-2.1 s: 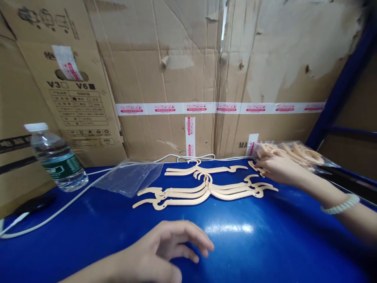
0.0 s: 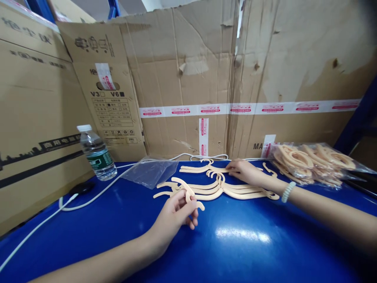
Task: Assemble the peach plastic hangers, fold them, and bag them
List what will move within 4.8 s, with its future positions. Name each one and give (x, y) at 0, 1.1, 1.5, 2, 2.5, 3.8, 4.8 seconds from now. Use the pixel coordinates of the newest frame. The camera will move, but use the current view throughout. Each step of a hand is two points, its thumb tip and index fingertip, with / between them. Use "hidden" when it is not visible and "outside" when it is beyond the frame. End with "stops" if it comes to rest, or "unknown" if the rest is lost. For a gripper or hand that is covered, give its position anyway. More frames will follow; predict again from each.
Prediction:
peach folding hanger: (211, 169) (231, 170) (231, 181) (229, 186) (232, 190) (232, 183) (226, 187)
peach hanger end piece: (188, 193) (172, 184) (174, 187) (174, 189) (175, 190) (177, 183) (168, 182)
left hand: (203, 199)/(195, 204) (187, 183)/(185, 188) (191, 188)/(187, 192) (190, 192)/(184, 198) (190, 193)/(186, 197) (189, 184)/(190, 190) (187, 188)/(179, 194)
right hand: (230, 171)/(227, 171) (254, 189)/(250, 186) (254, 190)/(254, 191) (256, 193)/(253, 191) (258, 191)/(254, 190) (255, 188)/(253, 189) (256, 199)/(249, 194)

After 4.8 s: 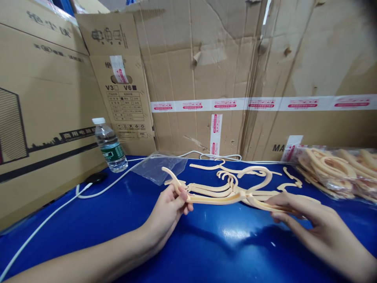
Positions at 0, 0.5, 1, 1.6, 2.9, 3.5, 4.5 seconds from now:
peach folding hanger: (243, 195) (250, 170) (233, 201) (235, 198) stops
peach hanger end piece: (176, 181) (178, 169) (166, 209) (177, 190) stops
left hand: (197, 190)/(186, 195) (208, 220)/(210, 215) (220, 275)/(227, 231) (219, 254)/(225, 218) (211, 242)/(226, 236) (209, 240)/(221, 230) (211, 235)/(217, 224)
right hand: (278, 211)/(269, 204) (276, 200)/(272, 196) (270, 216)/(270, 221) (275, 209)/(269, 209) (276, 219)/(267, 203) (281, 207)/(270, 186) (280, 207)/(266, 190)

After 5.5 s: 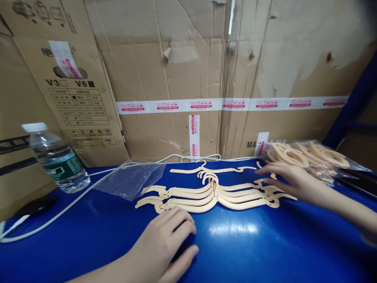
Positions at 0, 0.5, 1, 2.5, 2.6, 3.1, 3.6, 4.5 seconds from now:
peach folding hanger: (202, 168) (202, 168) (202, 168) (202, 168) (202, 169) (216, 157) (239, 182) (233, 206)
peach hanger end piece: (261, 167) (261, 167) hidden (170, 211) (169, 209) (157, 191) (157, 193) (158, 197)
left hand: (193, 246)/(199, 240) (194, 247)/(201, 246) (197, 252)/(203, 252) (192, 214)/(185, 220) (189, 211)/(180, 219) (177, 198)/(172, 205) (175, 196)/(172, 202) (179, 204)/(170, 211)
right hand: (264, 179)/(256, 177) (278, 173)/(269, 179) unknown

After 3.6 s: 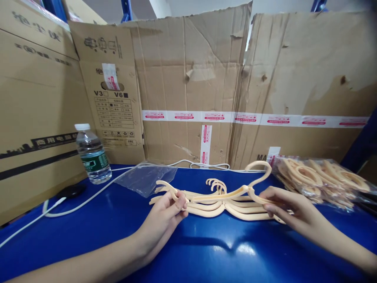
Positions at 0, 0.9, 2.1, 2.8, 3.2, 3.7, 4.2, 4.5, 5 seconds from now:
peach folding hanger: (224, 208) (224, 208) (224, 208) (224, 208) (222, 200) (218, 192) stops
peach folding hanger: (247, 189) (241, 209) (234, 189) (228, 212) (223, 204) (219, 195) (217, 193) stops
peach hanger end piece: (163, 200) (163, 200) (163, 200) (163, 200) (163, 199) (166, 188) (168, 185) stops
peach hanger end piece: (173, 191) (173, 194) (166, 211) (164, 215) (166, 202) (168, 191) (169, 188) stops
peach folding hanger: (224, 202) (224, 202) (224, 202) (224, 202) (220, 196) (218, 188) stops
peach folding hanger: (223, 197) (223, 197) (223, 197) (223, 197) (219, 191) (217, 184) stops
peach folding hanger: (221, 193) (221, 193) (221, 193) (221, 193) (218, 187) (216, 181) stops
left hand: (189, 195)/(184, 200) (192, 202)/(182, 208) outside/(226, 268) outside/(212, 249) (206, 268)/(211, 237) (204, 248)/(206, 220) (203, 243)/(204, 214) (201, 239)/(204, 214) (200, 243)/(207, 227)
right hand: (262, 204)/(258, 204) (267, 213)/(261, 213) (261, 210)/(261, 215) (260, 221)/(260, 226) (257, 216)/(246, 216) (253, 221)/(241, 206) (252, 223)/(240, 206) (252, 225)/(239, 212) (252, 229)/(238, 217)

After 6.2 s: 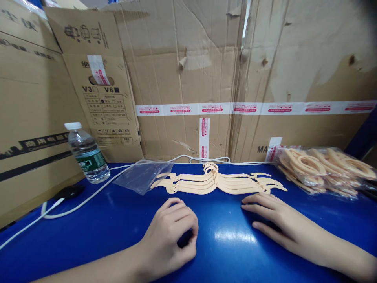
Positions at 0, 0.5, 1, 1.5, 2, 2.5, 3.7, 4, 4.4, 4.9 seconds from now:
peach folding hanger: (216, 187) (216, 187) (216, 187) (216, 187) (216, 187) (216, 187) (221, 184) (228, 172) (235, 160) (229, 168)
peach hanger end piece: (166, 185) (166, 185) (166, 185) (166, 185) (166, 185) (166, 185) (169, 187) (176, 195) (167, 182) (168, 178)
left hand: (190, 231)/(196, 238) (186, 239)/(191, 242) (189, 238)/(194, 238) (186, 238)/(193, 238) (190, 228)/(194, 232) (193, 221)/(195, 232) (183, 223)/(190, 225) (189, 208)/(200, 210) (190, 197)/(185, 203) (183, 191)/(169, 177)

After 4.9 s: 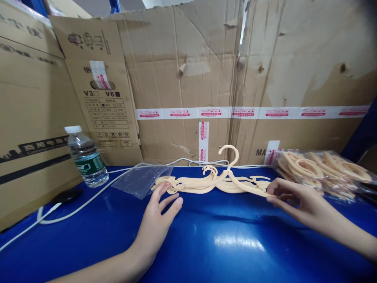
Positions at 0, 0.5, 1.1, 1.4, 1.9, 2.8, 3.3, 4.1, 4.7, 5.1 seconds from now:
peach folding hanger: (228, 172) (218, 180) (218, 186) (216, 184) (224, 210) (224, 231) (227, 224) (226, 240) (217, 233) (210, 224)
peach hanger end piece: (168, 182) (185, 199) (185, 206) (185, 206) (183, 200) (211, 203) (215, 199) (218, 214) (210, 210) (204, 204)
left hand: (182, 195)/(169, 181) (190, 211)/(190, 192) (195, 207)/(194, 198) (195, 207)/(195, 199) (193, 201)/(190, 190) (208, 224)/(209, 217) (217, 246)/(219, 207) (217, 266)/(223, 219) (208, 264)/(219, 240) (204, 250)/(212, 230)
right hand: (267, 197)/(270, 199) (264, 205)/(257, 200) (285, 204)/(257, 194) (278, 204)/(255, 191) (262, 195)/(255, 190) (251, 251)/(230, 222) (249, 250)/(229, 217) (241, 253)/(227, 217) (248, 263)/(223, 236) outside/(222, 231)

